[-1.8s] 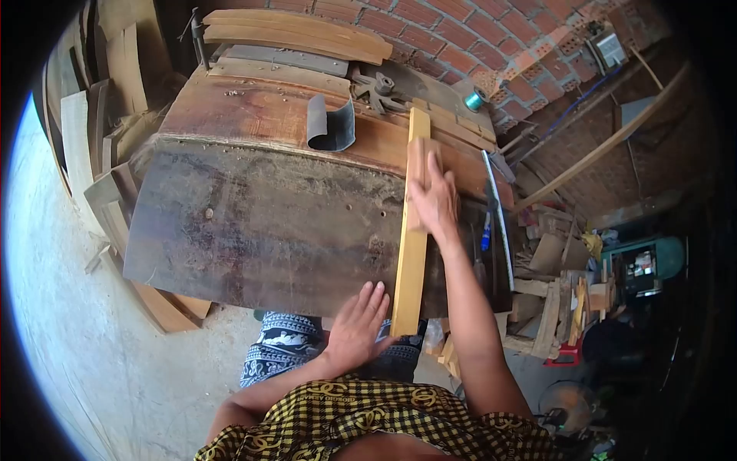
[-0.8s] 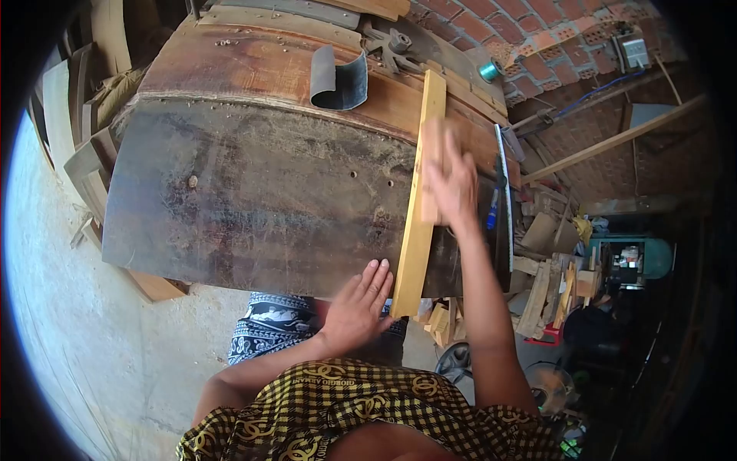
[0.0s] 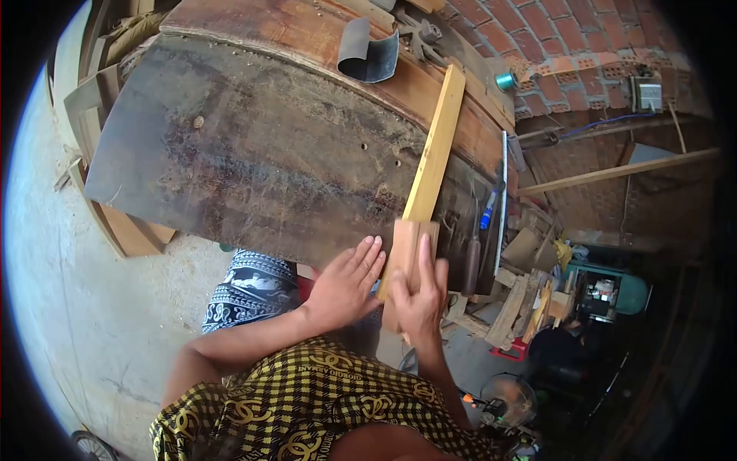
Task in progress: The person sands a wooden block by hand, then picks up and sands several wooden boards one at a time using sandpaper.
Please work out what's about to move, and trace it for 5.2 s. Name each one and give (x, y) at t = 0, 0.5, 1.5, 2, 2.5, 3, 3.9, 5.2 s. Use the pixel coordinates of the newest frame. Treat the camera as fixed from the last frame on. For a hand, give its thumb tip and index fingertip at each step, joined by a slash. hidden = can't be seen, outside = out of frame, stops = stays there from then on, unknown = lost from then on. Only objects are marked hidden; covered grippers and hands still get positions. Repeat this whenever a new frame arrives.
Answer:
reddish-brown wooden sanding block: (410, 272) (456, 130) (427, 208) (446, 125) (422, 268) (459, 101) (458, 183) (470, 110)
right hand: (398, 275)/(428, 237) (448, 108)/(471, 95) (421, 200)/(449, 169) (441, 102)/(461, 87) (412, 266)/(439, 233) (456, 80)/(476, 69) (433, 201)/(466, 180) (451, 115)/(476, 102)

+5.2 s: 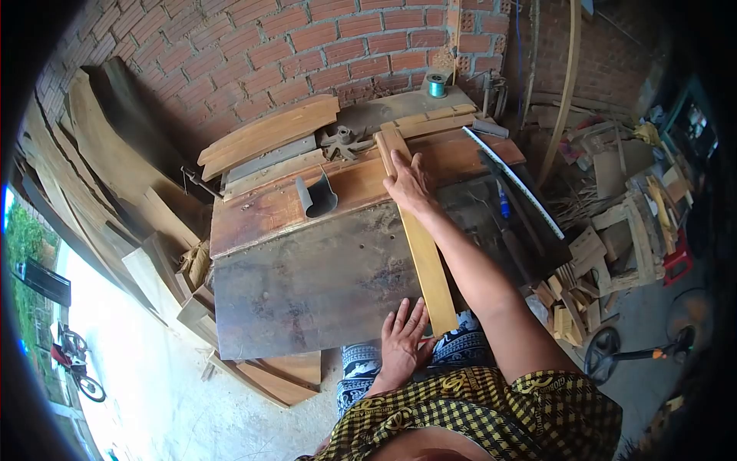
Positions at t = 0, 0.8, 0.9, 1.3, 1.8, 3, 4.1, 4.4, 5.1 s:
reddish-brown wooden sanding block: (398, 159) (398, 150) (406, 156) (462, 187) (464, 187) (405, 177) (399, 153) (436, 266) (400, 158)
left hand: (435, 338)/(426, 308) (438, 338)/(426, 308) (436, 339)/(427, 307) (441, 338)/(423, 298) stops
right hand: (390, 177)/(398, 149) (381, 159)/(392, 133) (389, 165)/(401, 139) (451, 200)/(463, 172) (454, 201)/(465, 173) (398, 194)/(403, 166) (385, 162)/(394, 135) (436, 290)/(436, 254) (391, 166)/(396, 139)

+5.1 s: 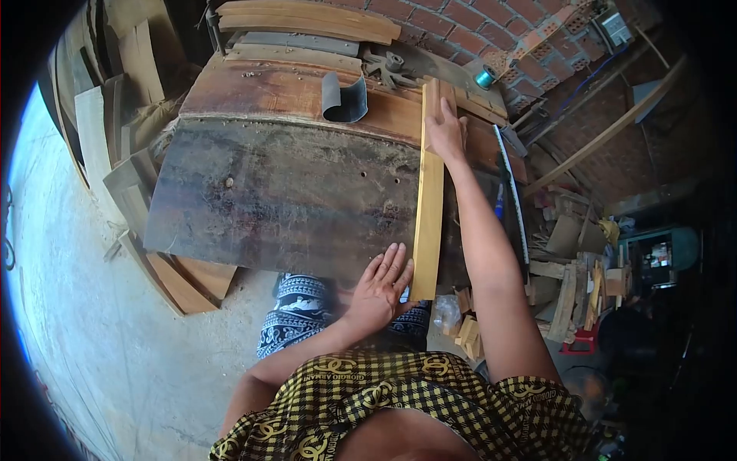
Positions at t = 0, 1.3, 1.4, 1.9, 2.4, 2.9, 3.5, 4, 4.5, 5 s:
reddish-brown wooden sanding block: (441, 115) (436, 257) (437, 235) (457, 129) (444, 205) (437, 116) (440, 167) (441, 131) (470, 225) (479, 236)
left hand: (414, 302)/(412, 259) (413, 300)/(412, 262) (413, 301)/(412, 261) (414, 303)/(413, 262) (413, 303)/(413, 263) (415, 302)/(412, 262) (415, 301)/(413, 260) (415, 304)/(412, 263) (421, 296)/(421, 247) (426, 292)/(429, 257)
right hand: (431, 117)/(447, 98) (426, 280)/(446, 242) (425, 258)/(445, 219) (448, 117)/(465, 107) (430, 226)/(449, 191) (424, 117)/(443, 96) (429, 179)/(446, 148) (430, 141)/(446, 114) (458, 242)/(477, 221) (556, 304)/(534, 300)

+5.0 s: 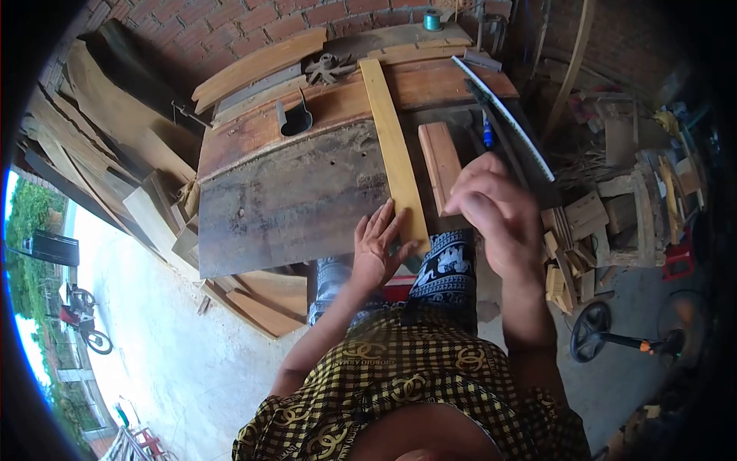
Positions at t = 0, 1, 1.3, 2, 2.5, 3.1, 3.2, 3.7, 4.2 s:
reddish-brown wooden sanding block: (442, 166) (442, 166) (442, 166) (430, 168) (387, 174) (406, 177) (418, 170) (377, 207) (363, 202)
left hand: (415, 246)/(404, 210) (414, 246)/(405, 209) (413, 245)/(403, 208) (412, 245)/(399, 212) (359, 207)/(350, 178) (413, 211)/(380, 163) (438, 275)/(410, 206) (346, 183)/(354, 163) (340, 160)/(348, 148)
right hand: (467, 202)/(455, 209) (559, 412)/(531, 365) (430, 170)/(443, 146) (447, 162)/(433, 166) (394, 181)/(392, 158) (435, 180)/(408, 175) (452, 176)/(413, 177) (416, 196)/(365, 213) (364, 236)/(380, 184)

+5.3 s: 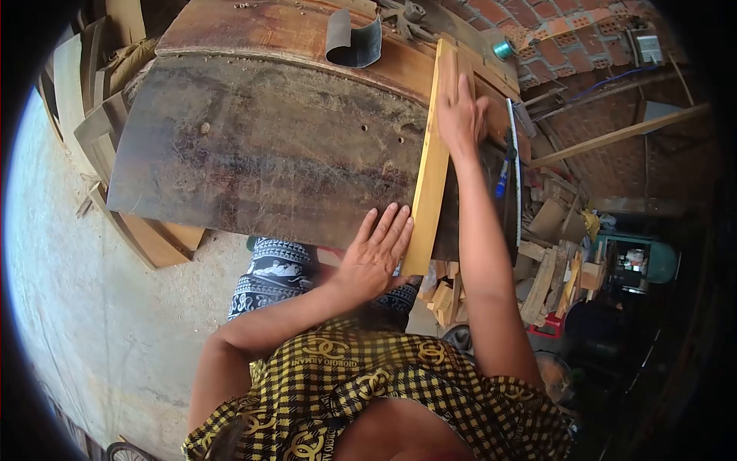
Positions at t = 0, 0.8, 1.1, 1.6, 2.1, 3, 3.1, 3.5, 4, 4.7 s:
reddish-brown wooden sanding block: (456, 92) (454, 85) (451, 115) (450, 95) (439, 168) (436, 194) (434, 215) (462, 79) (440, 206) (454, 141)
right hand: (446, 97)/(467, 74) (446, 84)/(468, 63) (442, 118)/(464, 90) (441, 98)/(461, 72) (427, 177)/(447, 142) (422, 206)/(445, 168) (420, 228)/(444, 192) (454, 70)/(470, 55) (422, 223)/(448, 187) (444, 146)/(461, 124)

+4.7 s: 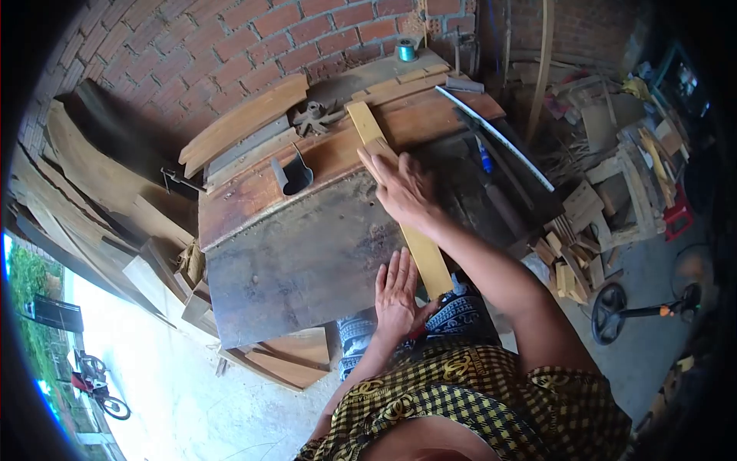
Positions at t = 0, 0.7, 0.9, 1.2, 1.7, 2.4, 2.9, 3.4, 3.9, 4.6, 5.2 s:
reddish-brown wooden sanding block: (390, 176) (371, 125) (410, 217) (402, 199) (386, 168) (369, 123) (411, 234) (386, 169) (372, 137) (409, 223) (369, 131)
right hand: (386, 186)/(383, 162) (360, 129)/(361, 110) (403, 233)/(398, 197) (396, 215)/(390, 184) (375, 175)/(372, 145) (353, 122)/(354, 101) (415, 254)/(402, 218) (378, 173)/(374, 145) (354, 137)/(350, 112) (403, 247)/(406, 206) (358, 147)/(362, 119)

